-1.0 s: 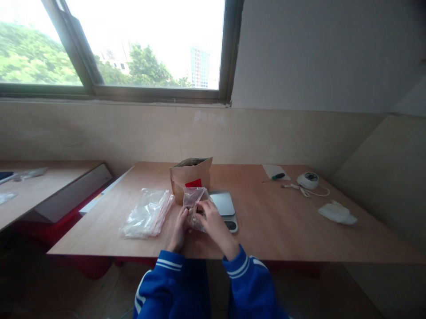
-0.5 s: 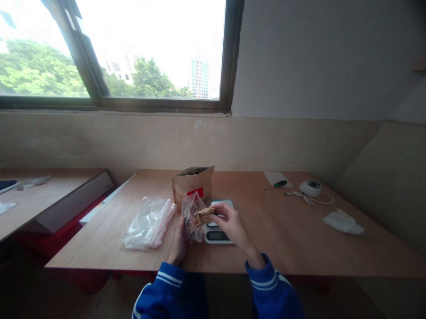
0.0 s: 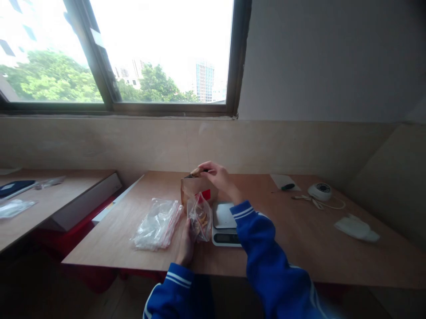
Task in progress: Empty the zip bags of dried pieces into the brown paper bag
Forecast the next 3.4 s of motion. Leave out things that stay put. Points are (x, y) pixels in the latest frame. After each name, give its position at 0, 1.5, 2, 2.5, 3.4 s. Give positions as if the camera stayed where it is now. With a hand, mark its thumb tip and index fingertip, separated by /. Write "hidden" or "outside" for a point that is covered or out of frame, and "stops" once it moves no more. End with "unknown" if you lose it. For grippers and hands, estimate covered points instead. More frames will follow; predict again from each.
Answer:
bunch of dark dried pieces: (200, 225) (201, 227) (204, 221) (206, 167) hidden
right hand: (201, 170)/(199, 167) (206, 228)/(199, 222) (208, 218)/(200, 216) (210, 163)/(211, 160) (211, 170)/(206, 166)

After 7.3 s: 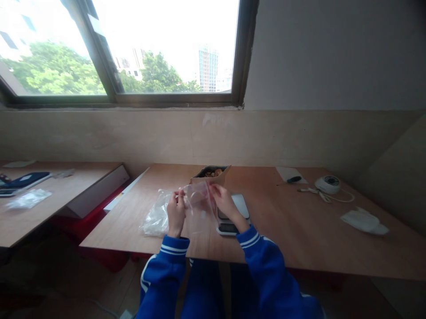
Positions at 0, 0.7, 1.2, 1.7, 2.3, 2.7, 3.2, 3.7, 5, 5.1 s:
brown paper bag: (210, 180) (210, 180) (203, 182) (200, 187) stops
clear zip bag: (198, 205) (164, 209) (169, 208) (161, 210) stops
left hand: (183, 191)/(186, 197) (158, 191)/(152, 189) (165, 218)/(167, 207) (173, 217)/(179, 211) (194, 219)/(197, 220) (197, 222)/(200, 223) (215, 220)/(220, 213) (218, 220)/(222, 211) (193, 207)/(190, 206) (192, 206)/(189, 205)
right hand: (209, 187)/(207, 190) (208, 182)/(205, 158) (205, 182)/(209, 171) (201, 198)/(198, 191) (255, 213)/(252, 211) (258, 220)/(254, 219) (256, 222)/(254, 214) (248, 224)/(254, 213) (258, 221)/(256, 216) (258, 220)/(257, 216)

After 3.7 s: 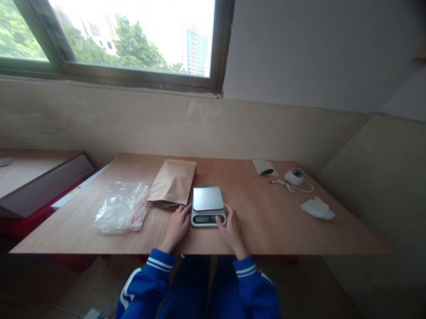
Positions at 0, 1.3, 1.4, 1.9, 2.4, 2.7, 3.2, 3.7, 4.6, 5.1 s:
curled dark dried piece: hidden hidden hidden hidden hidden (161, 204) (163, 207) (204, 198) stops
pointed dark dried piece: hidden hidden hidden hidden hidden hidden hidden (166, 204) (171, 217) (218, 201)
left hand: (188, 214)/(193, 205) (161, 202)/(159, 201) (161, 201)/(158, 200) (161, 203)/(159, 206) (168, 203)/(161, 201) (171, 203)/(164, 202) (172, 209)/(167, 211) (194, 198)/(192, 194) (169, 216)/(166, 216) (212, 201)/(212, 200)
right hand: (217, 217)/(224, 205) (227, 213)/(227, 208) stops

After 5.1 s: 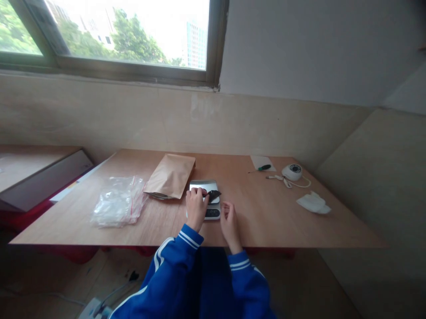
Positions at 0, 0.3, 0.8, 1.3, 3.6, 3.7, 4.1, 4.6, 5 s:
left hand: (207, 195)/(207, 194) (175, 199)/(173, 196) (163, 195)/(155, 193) unknown

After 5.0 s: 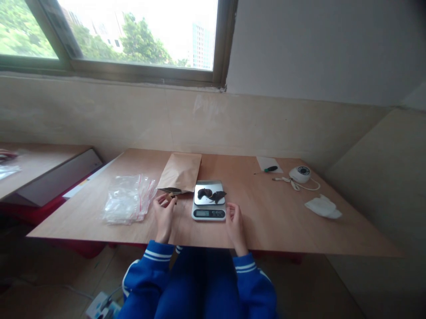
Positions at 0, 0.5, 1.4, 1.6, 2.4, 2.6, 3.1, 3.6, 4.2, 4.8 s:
tan and brown dried piece: (170, 198) (204, 183) (207, 185) stops
left hand: (176, 195)/(168, 193) (202, 179)/(200, 175) (177, 205)/(181, 204) (178, 205)/(181, 205) (190, 208)/(195, 201) (191, 207)/(198, 200) (189, 210)/(197, 204) (190, 210)/(198, 204) (162, 202)/(165, 193) (137, 201)/(137, 197)

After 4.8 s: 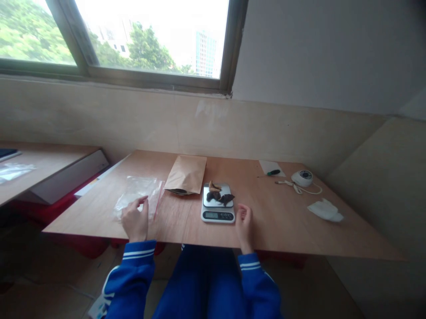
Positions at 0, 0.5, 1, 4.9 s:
clear zip bag: (141, 197) (150, 191) (191, 212) (194, 212)
left hand: (147, 200)/(146, 197) (163, 202)/(162, 195) (178, 208)/(179, 206) (181, 208)/(190, 205)
right hand: (239, 210)/(238, 206) (211, 216)/(208, 209) (205, 210)/(207, 218) (216, 205)/(213, 197)

